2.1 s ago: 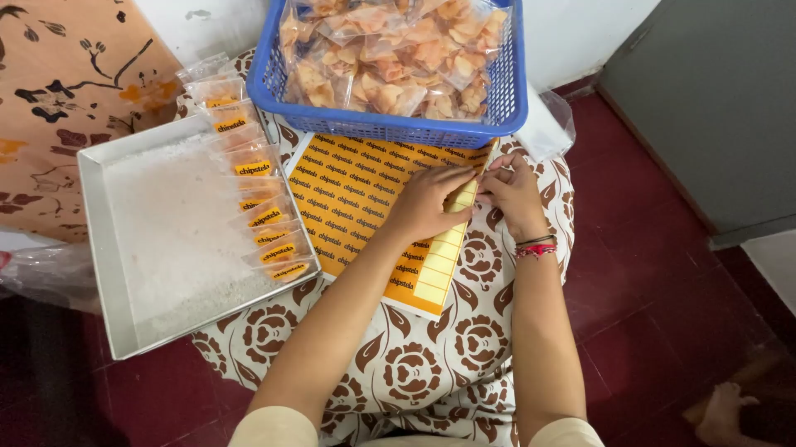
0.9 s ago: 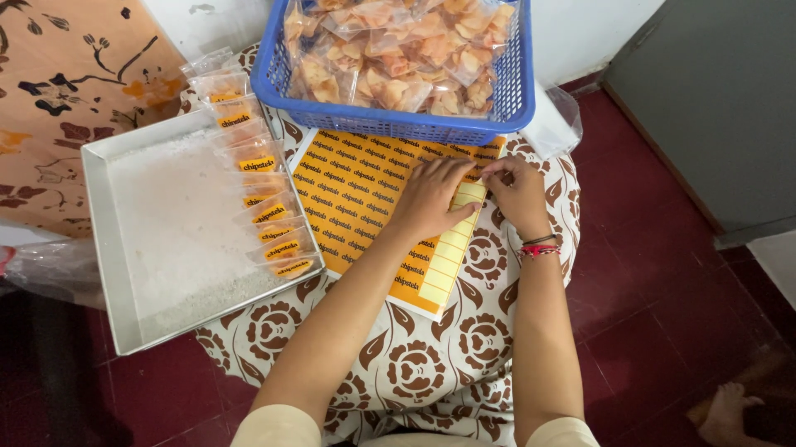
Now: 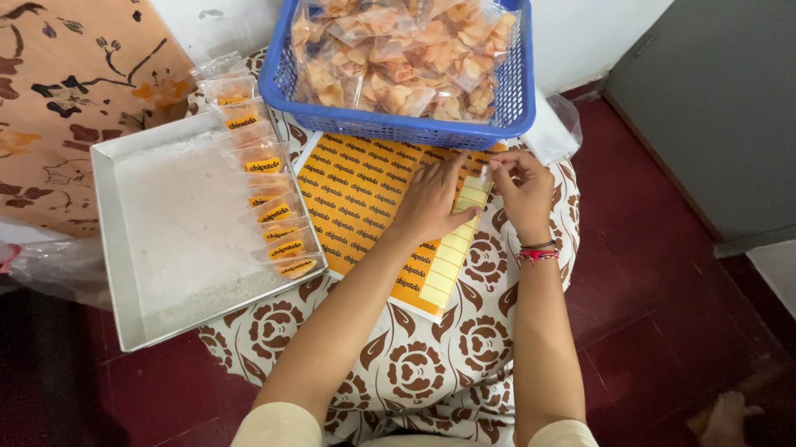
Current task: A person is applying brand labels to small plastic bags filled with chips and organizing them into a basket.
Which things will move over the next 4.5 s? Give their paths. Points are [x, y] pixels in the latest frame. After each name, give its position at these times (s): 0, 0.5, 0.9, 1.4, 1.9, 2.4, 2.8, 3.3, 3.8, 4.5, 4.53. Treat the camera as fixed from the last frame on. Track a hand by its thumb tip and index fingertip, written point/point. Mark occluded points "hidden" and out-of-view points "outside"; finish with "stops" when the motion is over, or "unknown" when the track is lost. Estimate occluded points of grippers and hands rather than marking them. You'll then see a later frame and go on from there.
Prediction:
yellow chipstela label sticker: [485, 173] [490, 184] [490, 184] [491, 186] [491, 185] [499, 170] [478, 162] [470, 160] [477, 173] stops
left hand: [477, 211]/[468, 152] [477, 211]/[471, 157] [477, 210]/[471, 158] [476, 209]/[471, 158] [476, 209]/[470, 158] [476, 208]/[472, 159] [470, 177]/[465, 172] [462, 170]/[460, 171] [467, 183]/[466, 185] stops
right hand: [493, 162]/[491, 158] [530, 162]/[531, 162] [493, 194]/[486, 171] [492, 193]/[489, 180] [498, 195]/[498, 180] [510, 174]/[504, 170] [490, 169]/[484, 159] [480, 173]/[473, 158] [486, 166]/[490, 160] [483, 169]/[487, 167] [483, 169]/[487, 167]

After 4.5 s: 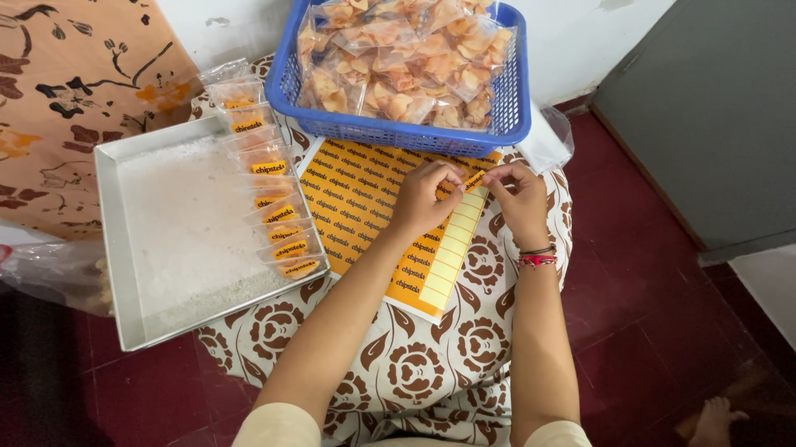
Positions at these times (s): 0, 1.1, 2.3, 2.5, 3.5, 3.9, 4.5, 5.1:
yellow chipstela label sticker: [474, 179] [438, 167] [430, 171] [429, 170] [469, 150] [455, 156] stops
small clear bag of chips: hidden [381, 25] [440, 141] [437, 145] [442, 157] [444, 168] stops
left hand: [463, 185]/[460, 189] [445, 172]/[451, 168] [425, 151]/[440, 155] [423, 150]/[440, 154] [437, 159]/[445, 152] [439, 172]/[440, 163] [444, 173]/[443, 162] [446, 167]/[440, 163]
right hand: [481, 176]/[485, 174] [369, 57]/outside [445, 175]/[441, 162] [430, 184]/[434, 169] [483, 151]/[481, 149] [468, 159]/[466, 154] [466, 160]/[465, 165] [462, 157]/[462, 167]

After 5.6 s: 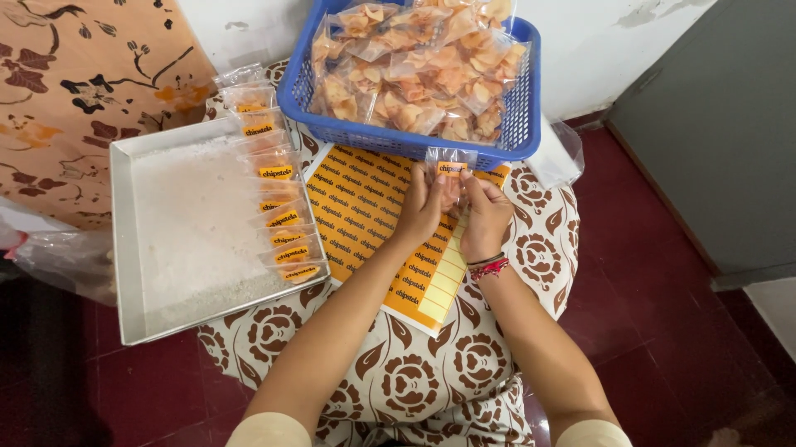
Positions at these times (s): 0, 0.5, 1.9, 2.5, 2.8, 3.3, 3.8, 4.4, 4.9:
right hand: [464, 172]/[463, 182] [463, 173]/[463, 179] [442, 182]/[445, 179] [449, 178]/[451, 177] [449, 177]/[450, 178] [452, 174]/[452, 178] [454, 170]/[456, 178] [461, 173]/[465, 175] [463, 171]/[463, 172]

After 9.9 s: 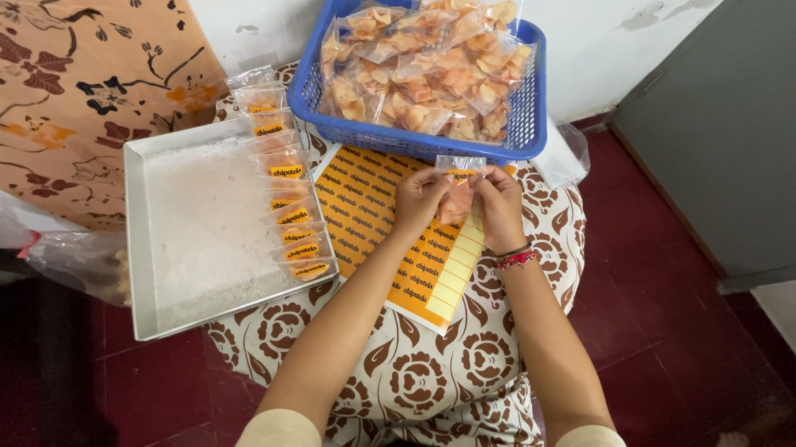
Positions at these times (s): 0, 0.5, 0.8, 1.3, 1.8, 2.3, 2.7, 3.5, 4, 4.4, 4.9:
left hand: [454, 183]/[453, 178] [449, 185]/[450, 174] [444, 184]/[448, 175] [443, 183]/[448, 176] [447, 185]/[450, 178] [448, 187]/[452, 178] [456, 189]/[452, 181] [442, 188]/[447, 178] [442, 176]/[446, 178] [453, 177]/[453, 180] [437, 168]/[446, 177]

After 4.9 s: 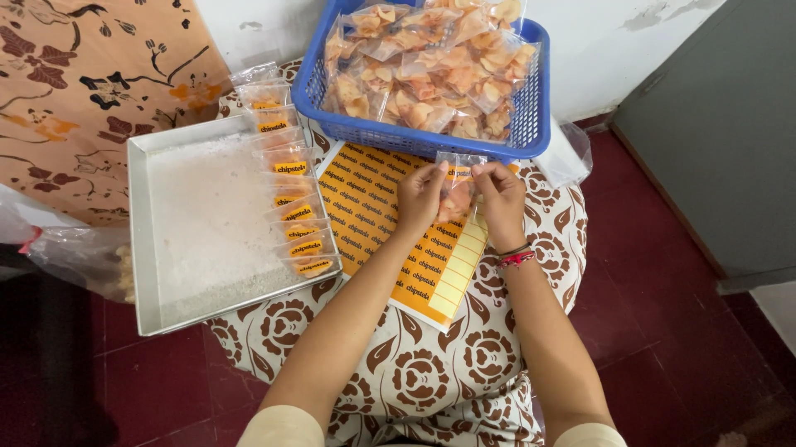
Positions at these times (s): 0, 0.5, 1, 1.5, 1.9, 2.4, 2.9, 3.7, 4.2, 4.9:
yellow chipstela label sticker: [460, 173] [474, 172] [462, 174] [461, 172] [461, 175] [462, 179] [199, 57] [223, 100] stops
small clear bag of chips: [458, 189] [470, 186] [461, 188] [461, 187] [460, 190] [460, 189] [203, 74] [226, 111] stops
left hand: [440, 166]/[449, 176] [483, 204]/[457, 168] [292, 81]/[252, 62] [308, 83]/[257, 61] [308, 78]/[259, 51] [480, 214]/[453, 171] [237, 98]/[211, 79] [242, 133]/[210, 107] [240, 147]/[182, 106] [245, 143]/[213, 125]
right hand: [473, 167]/[470, 172] [489, 167]/[484, 169] [479, 165]/[474, 176] [478, 166]/[473, 175] [477, 168]/[473, 179] [477, 174]/[471, 170] [479, 172]/[456, 168] [462, 189]/[446, 181] stops

